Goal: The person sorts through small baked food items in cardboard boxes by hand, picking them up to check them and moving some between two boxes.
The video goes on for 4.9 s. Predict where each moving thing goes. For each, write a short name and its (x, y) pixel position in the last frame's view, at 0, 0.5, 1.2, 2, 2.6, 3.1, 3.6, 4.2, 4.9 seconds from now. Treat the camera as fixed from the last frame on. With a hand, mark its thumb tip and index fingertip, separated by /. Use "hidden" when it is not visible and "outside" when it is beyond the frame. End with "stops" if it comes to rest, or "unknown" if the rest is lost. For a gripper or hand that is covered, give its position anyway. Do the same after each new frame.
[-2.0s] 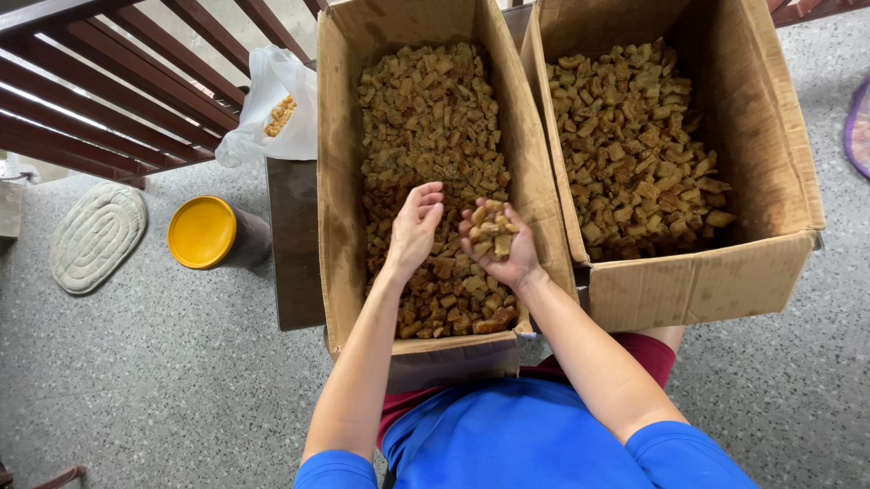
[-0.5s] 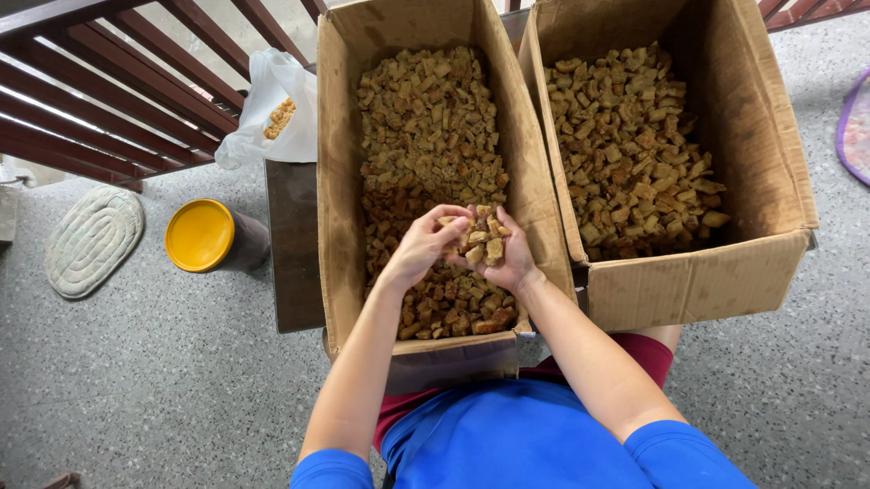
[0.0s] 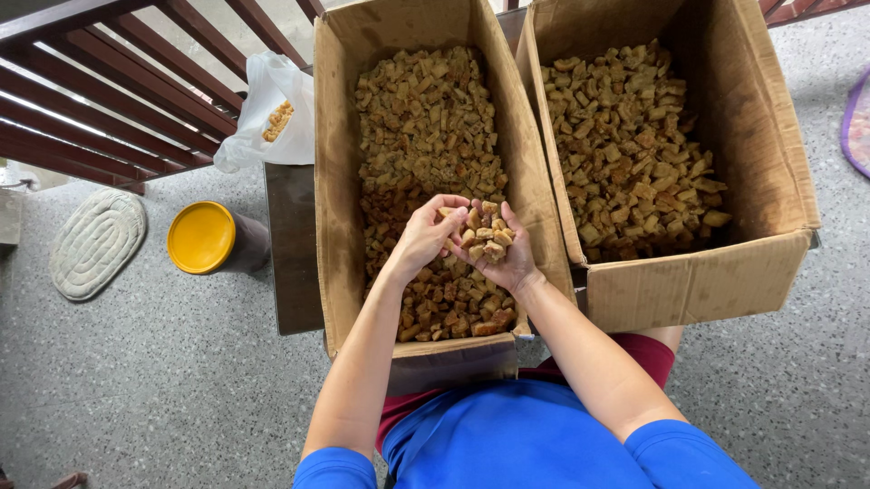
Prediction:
left hand: (464, 210)/(467, 205) (444, 211)/(445, 196) (444, 213)/(437, 197) (412, 242)/(403, 226) (423, 262)/(439, 249) (450, 252)/(455, 224) (448, 222)/(450, 196) (403, 221)/(403, 201) (393, 257)/(405, 239)

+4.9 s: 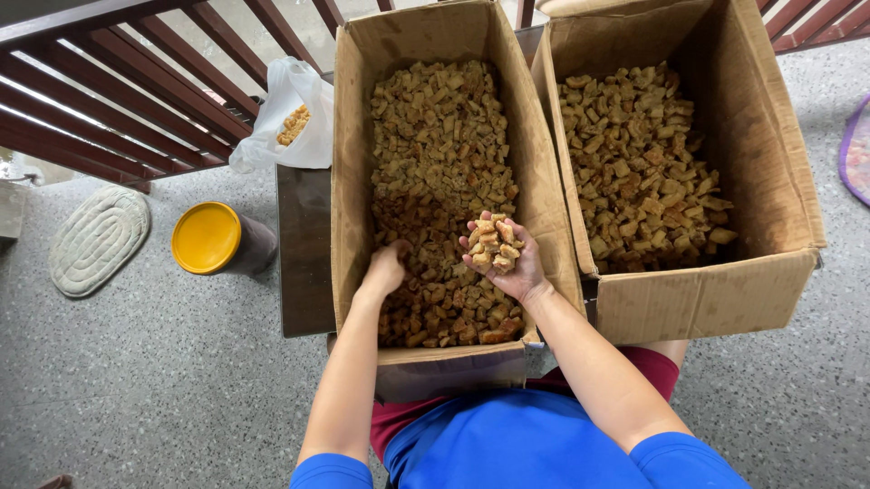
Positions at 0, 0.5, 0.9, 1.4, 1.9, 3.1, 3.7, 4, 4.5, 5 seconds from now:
handful of golden baked pieces: (492, 243) (489, 245) (492, 245) (494, 255) (496, 236) (649, 96) hidden hidden hidden hidden
left hand: (397, 259)/(410, 242) (450, 234)/(455, 215) (465, 247)/(483, 216) (477, 221)/(471, 216) (510, 247)/(501, 221) (423, 209)/(428, 207) (415, 211)/(418, 208) (413, 193)/(419, 189) (394, 79)/(379, 78) (422, 114)/(404, 92)
right hand: (507, 220)/(485, 214) (507, 220)/(479, 214) (509, 221)/(475, 219) (507, 221)/(474, 223) (506, 228)/(474, 232) (672, 63)/(644, 68) (588, 91)/(587, 87) (443, 196)/(441, 173) (455, 91)/(469, 70) (422, 124)/(443, 85)

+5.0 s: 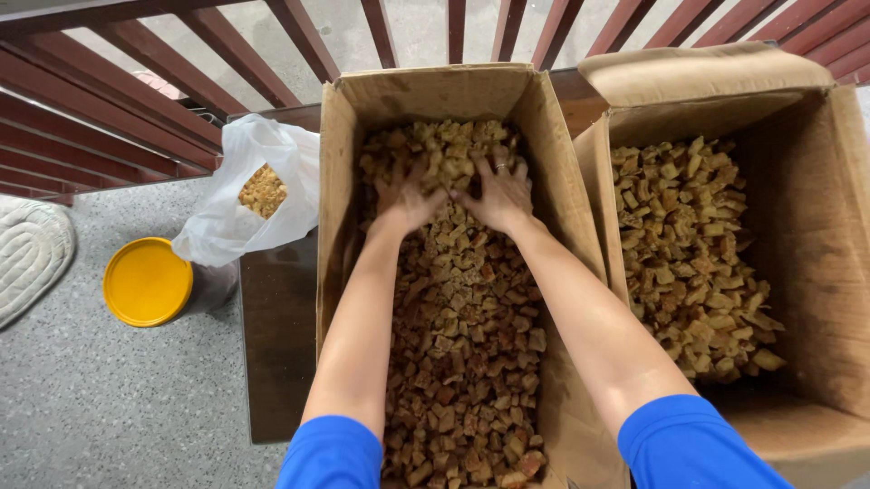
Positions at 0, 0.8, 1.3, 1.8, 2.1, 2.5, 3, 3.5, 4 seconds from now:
long cardboard box of baked pieces: (454, 285) (454, 285) (454, 285) (454, 285) (459, 288) (459, 295) (465, 319) (472, 332) (470, 335)
left hand: (452, 188)/(430, 155) (431, 152)/(410, 132) (456, 182)/(440, 158) (439, 285)/(440, 271) (355, 228)/(333, 220) (340, 239)/(329, 231) (289, 338)/(271, 326) (289, 311)/(275, 294) (297, 309)/(274, 285)
right hand: (450, 197)/(475, 150) (482, 159)/(499, 134) (455, 193)/(471, 157) (502, 271)/(496, 270) (577, 198)/(587, 160) (579, 202)/(592, 170) (694, 295)/(742, 258) (675, 229)/(710, 186) (439, 205)/(466, 165)

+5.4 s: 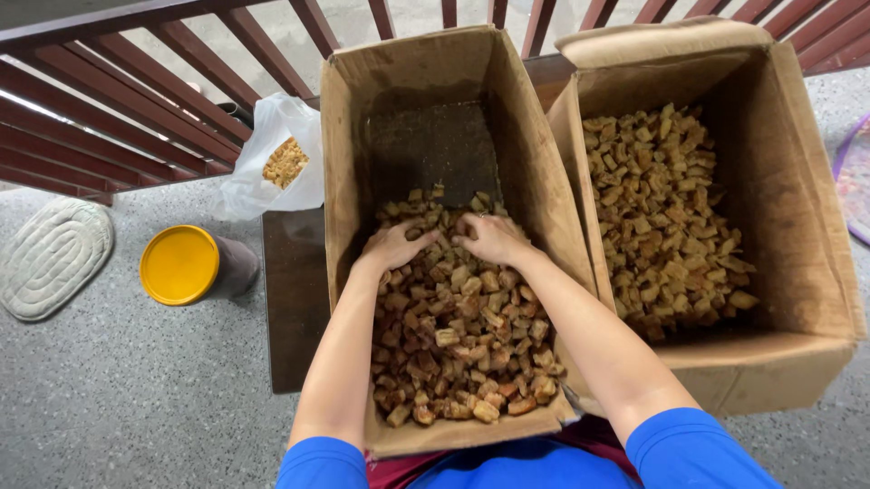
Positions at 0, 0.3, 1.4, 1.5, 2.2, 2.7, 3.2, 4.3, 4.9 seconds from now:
left hand: (442, 236)/(415, 219) (461, 297)/(447, 260) (561, 368)/(566, 361) (557, 379)/(556, 369) (430, 329)/(438, 320) (459, 320)/(457, 312) (451, 302)/(458, 275) (460, 322)/(433, 280) (435, 337)/(432, 302)
right hand: (453, 240)/(462, 226) (466, 295)/(461, 272) (570, 299)/(560, 279) (566, 308)/(557, 290) (494, 279)/(486, 256) (509, 295)/(507, 296) (518, 273)/(486, 279) (513, 280)/(497, 267) (536, 268)/(498, 264)

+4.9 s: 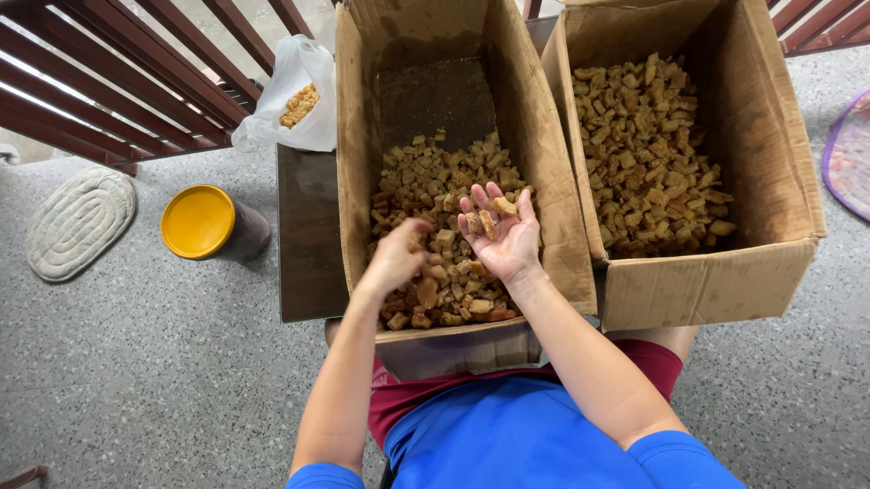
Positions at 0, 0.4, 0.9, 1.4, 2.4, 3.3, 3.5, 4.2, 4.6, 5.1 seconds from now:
handful of golden baked pieces: (489, 217) (461, 226) (471, 224) (471, 226) (511, 216) (482, 232) (489, 231) (485, 228) stops
left hand: (432, 257)/(430, 228) (454, 251)/(452, 197) (445, 214)/(449, 188) (438, 207)/(443, 202) (469, 203)/(458, 177) (480, 248)/(489, 199) (475, 248)/(498, 198) (466, 209)/(480, 177) (449, 211)/(458, 190) (446, 202)/(454, 197)
right hand: (527, 192)/(492, 187) (501, 198)/(461, 200) (483, 208)/(469, 200) (488, 202)/(466, 203) (543, 190)/(520, 180) (519, 192)/(475, 189) (521, 193)/(482, 186) (511, 194)/(475, 186) stops

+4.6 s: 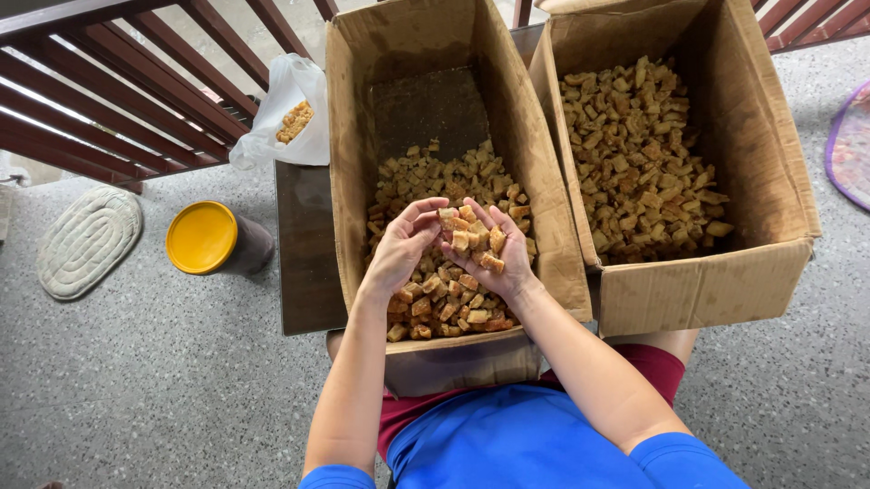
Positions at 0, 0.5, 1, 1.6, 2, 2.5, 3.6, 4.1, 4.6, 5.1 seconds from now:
handful of golden baked pieces: (472, 236) (474, 237) (474, 236) (480, 235) (479, 238) (483, 241) (480, 241) (475, 235) (482, 237) (511, 215)
left hand: (439, 224)/(448, 203) (436, 215)/(444, 209) (421, 209)/(430, 218) (435, 305)/(434, 275) (459, 247)/(457, 248) (469, 204)/(482, 198) (468, 242)/(470, 219) (445, 240)/(457, 197) (447, 210)/(451, 197) (496, 206)/(496, 195)
right hand: (494, 208)/(466, 198) (497, 208)/(469, 197) (500, 207)/(474, 200) (504, 204)/(477, 194) (502, 206)/(470, 196) (500, 207)/(466, 204) (504, 206)/(464, 201) (505, 210)/(476, 202) (509, 212)/(483, 203) (531, 201)/(510, 184)

